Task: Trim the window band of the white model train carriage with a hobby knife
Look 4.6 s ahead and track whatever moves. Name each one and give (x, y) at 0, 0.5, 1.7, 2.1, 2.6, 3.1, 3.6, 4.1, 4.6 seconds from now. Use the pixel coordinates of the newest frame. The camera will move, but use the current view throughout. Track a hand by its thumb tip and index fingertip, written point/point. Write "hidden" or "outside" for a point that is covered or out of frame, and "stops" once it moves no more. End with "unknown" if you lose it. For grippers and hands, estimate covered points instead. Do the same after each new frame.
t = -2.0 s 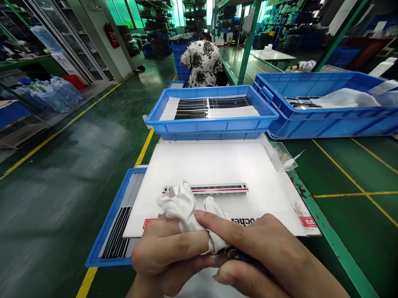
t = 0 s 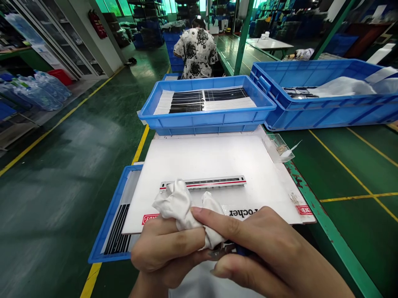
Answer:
white cloth: (183, 211) (184, 212) (187, 212) (186, 213) (184, 214) (185, 212) (221, 235) hidden hidden
blue hobby knife: (239, 249) (239, 249) (242, 248) (241, 246) (241, 247) (242, 239) (264, 231) hidden hidden
left hand: (217, 258)/(226, 233) (220, 261)/(225, 236) (221, 261)/(225, 240) (219, 256)/(224, 237) (216, 255)/(218, 240) (219, 249)/(219, 238) (196, 188)/(213, 226) unknown
right hand: (210, 269)/(191, 214) (210, 266)/(191, 215) (217, 260)/(196, 216) (216, 259)/(195, 215) (212, 265)/(190, 220) (213, 251)/(192, 213) (252, 208)/(213, 178) unknown

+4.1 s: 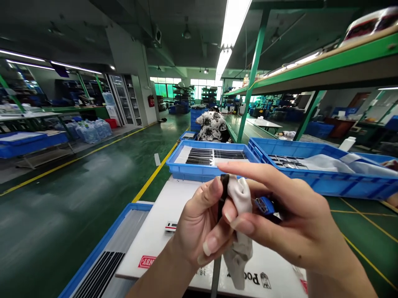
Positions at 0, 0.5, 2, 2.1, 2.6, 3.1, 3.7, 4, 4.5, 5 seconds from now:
white cloth: (239, 232) (249, 231) (246, 242) (249, 242) (241, 236) (239, 236) (238, 235) (240, 233) (240, 230) (237, 225)
blue hobby knife: (266, 207) (303, 189) hidden hidden (281, 188) (275, 190) (272, 191) (273, 188) (273, 184) (274, 180)
black window band strip: (218, 248) (220, 247) (221, 235) (221, 235) (217, 241) (216, 240) (214, 238) (215, 236) (215, 235) (213, 230)
left hand: (219, 180)/(221, 229) (218, 172)/(221, 230) (223, 184)/(223, 248) (225, 184)/(224, 245) (220, 185)/(223, 234) (216, 185)/(220, 234) (217, 185)/(220, 229) (220, 184)/(220, 224) (220, 183)/(221, 223) (216, 182)/(218, 223)
right hand: (226, 219)/(216, 171) (258, 196)/(245, 169) unknown

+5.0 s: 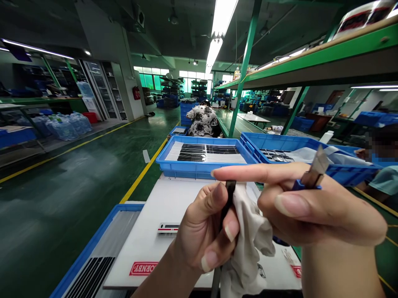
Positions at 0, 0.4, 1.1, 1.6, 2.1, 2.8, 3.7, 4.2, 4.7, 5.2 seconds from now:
white cloth: (250, 240) (249, 242) (240, 254) (240, 256) (241, 255) (244, 243) (241, 222) (242, 219) (243, 215) (245, 211)
blue hobby knife: (303, 187) (302, 191) (301, 216) (301, 218) (298, 215) (294, 210) (273, 179) (269, 173) (278, 172) (285, 164)
black window band strip: (220, 248) (220, 252) (222, 257) (227, 254) (224, 252) (221, 233) (216, 203) (218, 198) (220, 201) (222, 198)
left hand: (220, 185)/(225, 238) (220, 185)/(224, 238) (219, 198)/(231, 249) (218, 200)/(236, 246) (222, 196)/(227, 251) (223, 191)/(224, 239) (218, 170)/(222, 200) (219, 169)/(223, 191) (219, 164)/(219, 203) (221, 159)/(222, 201)
right hand: (264, 200)/(222, 173) (278, 200)/(224, 175) (289, 206)/(225, 190) (291, 203)/(206, 189) (281, 202)/(211, 186) (274, 194)/(217, 184) (260, 171)/(221, 161) (260, 165)/(219, 157) (272, 162)/(225, 155) (277, 156)/(228, 148)

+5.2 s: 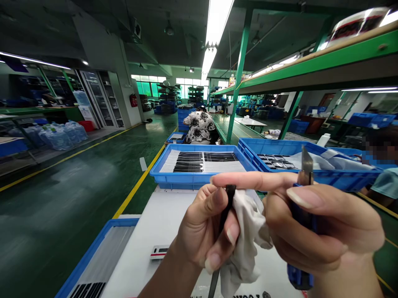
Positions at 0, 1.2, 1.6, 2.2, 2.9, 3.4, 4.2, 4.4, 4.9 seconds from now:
white cloth: (248, 238) (252, 226) (243, 231) (266, 249) stops
blue hobby knife: (302, 215) hidden (287, 207) (244, 261) (225, 286) (212, 273) (224, 254) (231, 249) (255, 251)
black window band strip: (220, 247) (221, 239) (216, 241) (181, 263) (208, 235) (189, 230) (188, 250) (192, 248) (207, 246)
white model train carriage: (160, 252) (160, 252) (160, 252) (160, 252) (160, 252) (160, 252) (160, 252) (160, 252) (212, 229)
left hand: (217, 190)/(220, 245) (220, 163)/(231, 226) (227, 190)/(237, 240) (222, 257)/(229, 249) (209, 191)/(207, 194) (174, 200)/(171, 205) (169, 248)/(174, 240) (174, 243)/(178, 244) (188, 241)/(194, 239)

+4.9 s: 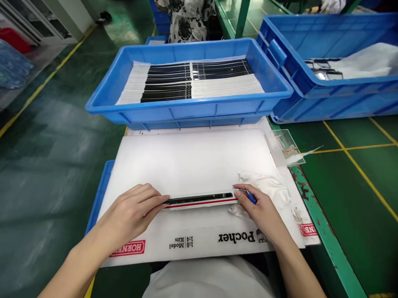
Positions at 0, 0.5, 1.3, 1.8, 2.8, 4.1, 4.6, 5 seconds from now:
white model train carriage: (192, 202) (191, 202) (191, 207) (195, 205) (194, 204) (201, 204) (201, 204) (196, 202)
left hand: (164, 203)/(172, 199) (164, 205)/(177, 198) (162, 208)/(175, 202) (167, 205)/(179, 200) (202, 233)/(192, 202) (163, 226)/(138, 207) (155, 229)/(129, 211) (155, 217)/(156, 200)
right hand: (234, 191)/(234, 189) (231, 188)/(230, 191) (235, 186)/(231, 193) (233, 188)/(232, 192) (233, 193)/(237, 190) (236, 196)/(246, 189) (235, 197)/(245, 189) (233, 197)/(240, 189)

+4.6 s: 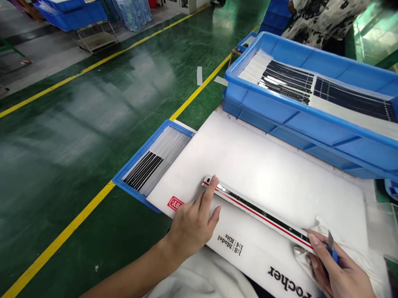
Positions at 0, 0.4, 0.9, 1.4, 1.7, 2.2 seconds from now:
blue hobby knife: (333, 252) (339, 255) (328, 243) (314, 233) (312, 231) (309, 227)
black window band strip: (256, 210) (255, 207) (264, 207) stops
white model train carriage: (255, 213) (254, 209) (263, 210) stops
left hand: (219, 206)/(219, 177) (229, 197)/(236, 182) (240, 200)/(243, 191) (241, 200)/(240, 194) stops
right hand: (307, 236)/(306, 233) (310, 235)/(308, 230) (305, 235)/(302, 226) (299, 232)/(297, 223) (295, 230)/(295, 221) (294, 229)/(293, 218)

